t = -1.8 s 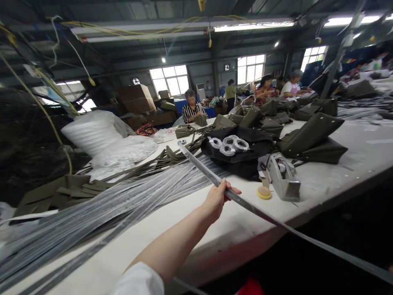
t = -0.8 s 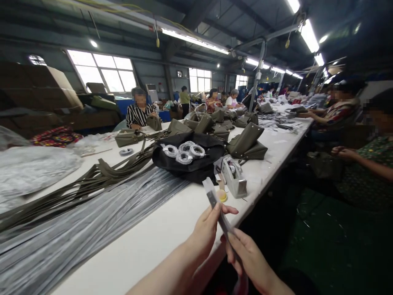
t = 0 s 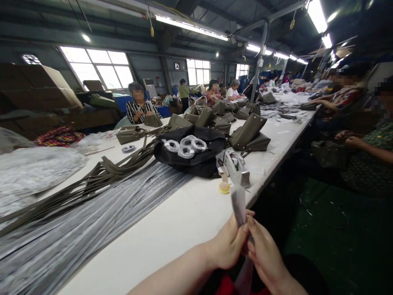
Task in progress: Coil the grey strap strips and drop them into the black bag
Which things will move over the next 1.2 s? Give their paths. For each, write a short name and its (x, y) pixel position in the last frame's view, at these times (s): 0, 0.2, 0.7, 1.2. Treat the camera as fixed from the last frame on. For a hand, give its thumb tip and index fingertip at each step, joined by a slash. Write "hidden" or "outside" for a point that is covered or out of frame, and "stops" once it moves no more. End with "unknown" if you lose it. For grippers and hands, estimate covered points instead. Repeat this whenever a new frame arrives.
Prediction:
left hand: (248, 226)/(256, 216) (254, 238)/(261, 221) (236, 210)/(249, 221) (221, 197)/(233, 225)
right hand: (246, 219)/(237, 220) (248, 218)/(242, 226) (240, 224)/(232, 223) (249, 225)/(245, 219)

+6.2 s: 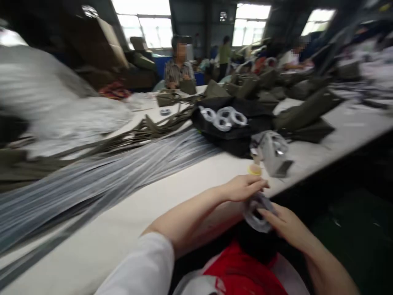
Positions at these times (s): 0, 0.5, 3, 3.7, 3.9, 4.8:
grey strap in clear plastic sleeve: (259, 213) (263, 209) (254, 191) (285, 212) (277, 201) (279, 223)
left hand: (271, 185)/(275, 191) (275, 191)/(272, 198) (266, 181)/(260, 189) (287, 211)/(289, 216) (282, 204)/(285, 206) (277, 219)/(280, 205)
right hand: (254, 207)/(251, 209) (267, 211)/(260, 206) (263, 193)/(260, 187) (277, 197)/(275, 200) (281, 196)/(278, 196) (283, 212)/(279, 212)

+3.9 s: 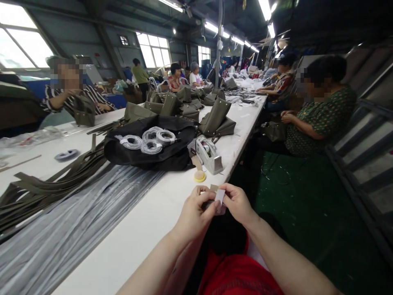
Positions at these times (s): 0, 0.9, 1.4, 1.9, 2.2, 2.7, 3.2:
grey strap in clear plastic sleeve: (215, 201) (223, 220) (213, 220) (206, 210) (206, 202) (202, 188) (202, 189)
left hand: (218, 203)/(221, 202) (219, 218)/(217, 204) (220, 219)/(219, 212) (208, 198)/(212, 196) (208, 196)/(208, 192) (205, 190)/(203, 184) (206, 190)/(202, 182)
right hand: (217, 195)/(216, 195) (221, 208)/(221, 209) (217, 206)/(217, 211) (219, 201)/(208, 192) (217, 151)/(216, 155) (223, 165)/(222, 170) (206, 191)/(206, 197)

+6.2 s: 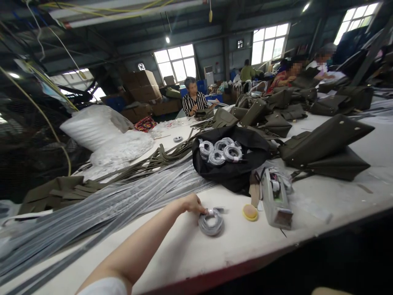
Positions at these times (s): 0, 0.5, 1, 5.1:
grey strap in clear plastic sleeve: (211, 221) (212, 181) (219, 146) hidden
left hand: (209, 212)/(199, 210) (208, 180)/(206, 180) (219, 146)/(220, 144) (109, 265)/(93, 247)

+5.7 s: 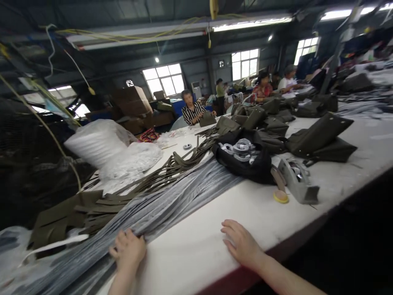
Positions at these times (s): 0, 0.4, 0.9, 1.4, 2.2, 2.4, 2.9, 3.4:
grey strap in clear plastic sleeve: (138, 232) (178, 208) (195, 219) (287, 239) (276, 238) (267, 241) (261, 233) (270, 225)
left hand: (140, 234)/(131, 227) (189, 196)/(185, 190) (211, 208)/(208, 209) unknown
right hand: (229, 240)/(222, 233) (261, 264)/(257, 271) (264, 259)/(262, 263) (294, 251)/(285, 257) (268, 228)/(261, 233) (269, 246)/(268, 258) (270, 247)/(261, 248) (277, 236)/(263, 239)

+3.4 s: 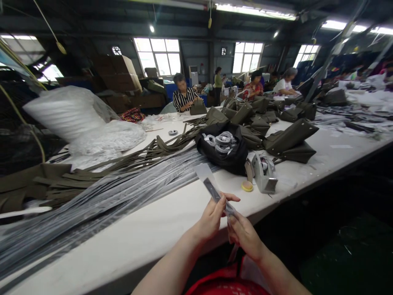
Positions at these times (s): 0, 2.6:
right hand: (229, 216)/(220, 219) (232, 229)/(223, 210)

